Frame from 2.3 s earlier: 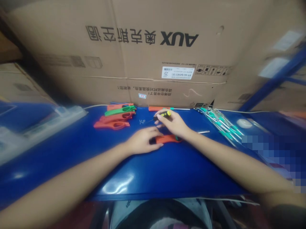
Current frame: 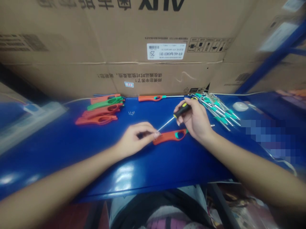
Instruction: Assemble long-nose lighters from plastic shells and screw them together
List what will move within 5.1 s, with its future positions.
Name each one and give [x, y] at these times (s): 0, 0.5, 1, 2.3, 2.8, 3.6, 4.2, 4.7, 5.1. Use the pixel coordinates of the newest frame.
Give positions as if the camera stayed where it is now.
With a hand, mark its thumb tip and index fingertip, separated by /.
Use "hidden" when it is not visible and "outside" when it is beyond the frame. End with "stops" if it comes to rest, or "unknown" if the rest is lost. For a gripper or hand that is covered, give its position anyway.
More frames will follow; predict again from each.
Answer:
orange long-nose lighter: [173, 135] [170, 136] [164, 137] [168, 137] [167, 138] [167, 139] stops
black and yellow screwdriver: [177, 114] [178, 125] [176, 131] [176, 121] [171, 124] [166, 124] [169, 122] [170, 124] [168, 129]
left hand: [159, 136]/[159, 137] [161, 146]/[163, 146] [161, 154]/[164, 153] [163, 146]/[162, 141] [158, 147]/[164, 137] [160, 150]/[165, 140] [162, 152]/[167, 140] [164, 153]/[167, 141] [164, 152]/[164, 143]
right hand: [185, 95]/[181, 107] [178, 115]/[174, 113] [164, 141]/[176, 118] [169, 128]/[181, 102] [167, 131]/[177, 108] [162, 135]/[165, 105] [163, 128]/[166, 105] [169, 123]/[167, 106] [167, 132]/[160, 117]

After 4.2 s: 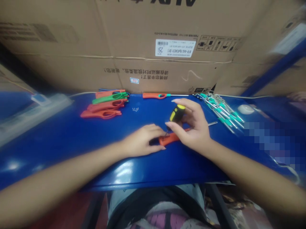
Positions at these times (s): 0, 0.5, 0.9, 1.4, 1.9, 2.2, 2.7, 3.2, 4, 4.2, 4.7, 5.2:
black and yellow screwdriver: [175, 119] [177, 121] [175, 126] [174, 125] [176, 123] [177, 126] [177, 122] [177, 121] [176, 124] [178, 125] [175, 119] [177, 124]
right hand: [169, 125]/[174, 102] [176, 121]/[176, 103] [173, 129]/[168, 114] [175, 128]/[170, 111] [182, 122]/[170, 110] [180, 127]/[170, 111] [185, 119]/[172, 104] [179, 120]/[173, 104] [178, 124]/[170, 109] [177, 126]/[172, 108] [175, 121]/[170, 102] [171, 128]/[169, 110]

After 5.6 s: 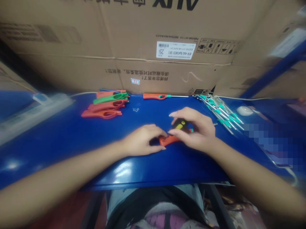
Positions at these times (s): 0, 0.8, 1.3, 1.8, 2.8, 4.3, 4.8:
orange long-nose lighter: [172, 139] [172, 139] [173, 138] [173, 137] [173, 139] [174, 135] [165, 113]
black and yellow screwdriver: [178, 126] [177, 124] hidden [172, 123] [189, 125] [195, 117] [213, 92]
left hand: [165, 149]/[167, 140] [166, 149]/[167, 139] [166, 150]/[166, 139] [166, 150]/[166, 140] [166, 147]/[166, 141] [163, 144]/[166, 136] [152, 112]/[153, 110]
right hand: [172, 133]/[169, 116] [173, 129]/[167, 115] [181, 122]/[167, 107] [178, 122]/[167, 109] [171, 130]/[171, 121] [179, 119]/[174, 112] [193, 93]/[194, 95]

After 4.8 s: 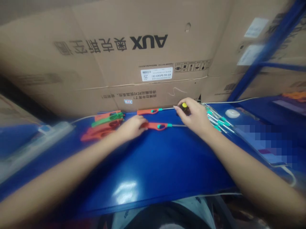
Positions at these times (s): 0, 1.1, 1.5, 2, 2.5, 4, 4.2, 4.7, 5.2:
orange long-nose lighter: [158, 127] [150, 115] stops
black and yellow screwdriver: [185, 108] [187, 117] [189, 120] [190, 124] stops
red lighter shell half: [97, 135] [97, 135] [104, 136] [106, 136] [158, 153] [150, 143] stops
red lighter shell half: hidden hidden hidden hidden [159, 153] [159, 161] [159, 161] [159, 160] [156, 152]
left hand: [146, 127]/[147, 125] [119, 122]/[120, 119] [112, 128]/[111, 129] [115, 124]/[113, 127] [158, 154]/[158, 152] [152, 146]/[152, 139] [153, 147]/[152, 140] [153, 160]/[154, 149] [149, 150]/[150, 146]
right hand: [176, 108]/[178, 108] [187, 126]/[185, 121] [176, 126]/[175, 124] [168, 131]/[168, 129] [163, 153]/[163, 153] [165, 145]/[169, 149] [166, 146]/[171, 146] [166, 148]/[166, 146] [165, 146]/[165, 145]

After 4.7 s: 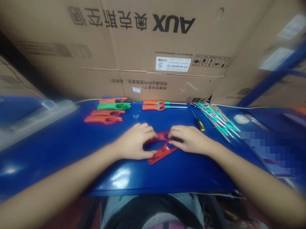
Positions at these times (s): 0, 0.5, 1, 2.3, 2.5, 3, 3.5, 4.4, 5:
red lighter shell half: [161, 136] [160, 134] [159, 132] [153, 127] stops
red lighter shell half: [162, 153] [159, 145] [159, 144] [163, 141] [159, 140] [153, 138] stops
metal lighter nozzle with green collar and wires: hidden hidden hidden [211, 111] [210, 107] [193, 114] [176, 129] [176, 131] [172, 135]
left hand: [156, 152]/[158, 141] [153, 142]/[154, 138] [153, 141]/[155, 136] [154, 146]/[159, 140] [151, 144]/[156, 139] [146, 143]/[147, 139] [149, 128]/[145, 123] [154, 132]/[153, 129] [152, 134]/[152, 132]
right hand: [170, 142]/[170, 140] [170, 140]/[169, 139] [170, 139]/[166, 137] [211, 117]/[211, 114] [208, 111]/[209, 110] [188, 116]/[189, 118] [174, 131]/[173, 130] [174, 134]/[173, 132] [173, 136]/[171, 136]

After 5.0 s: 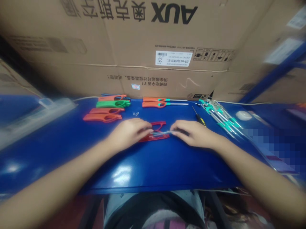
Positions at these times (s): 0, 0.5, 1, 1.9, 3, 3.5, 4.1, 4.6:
left hand: [152, 131]/[152, 129] [149, 135]/[152, 135] [150, 136]/[153, 137] [151, 137]/[154, 136] [156, 136]/[157, 135] [154, 137]/[156, 137] stops
right hand: [174, 134]/[171, 133] [173, 136]/[170, 136] [173, 134]/[170, 135] [169, 141]/[163, 134] [167, 139]/[167, 139] stops

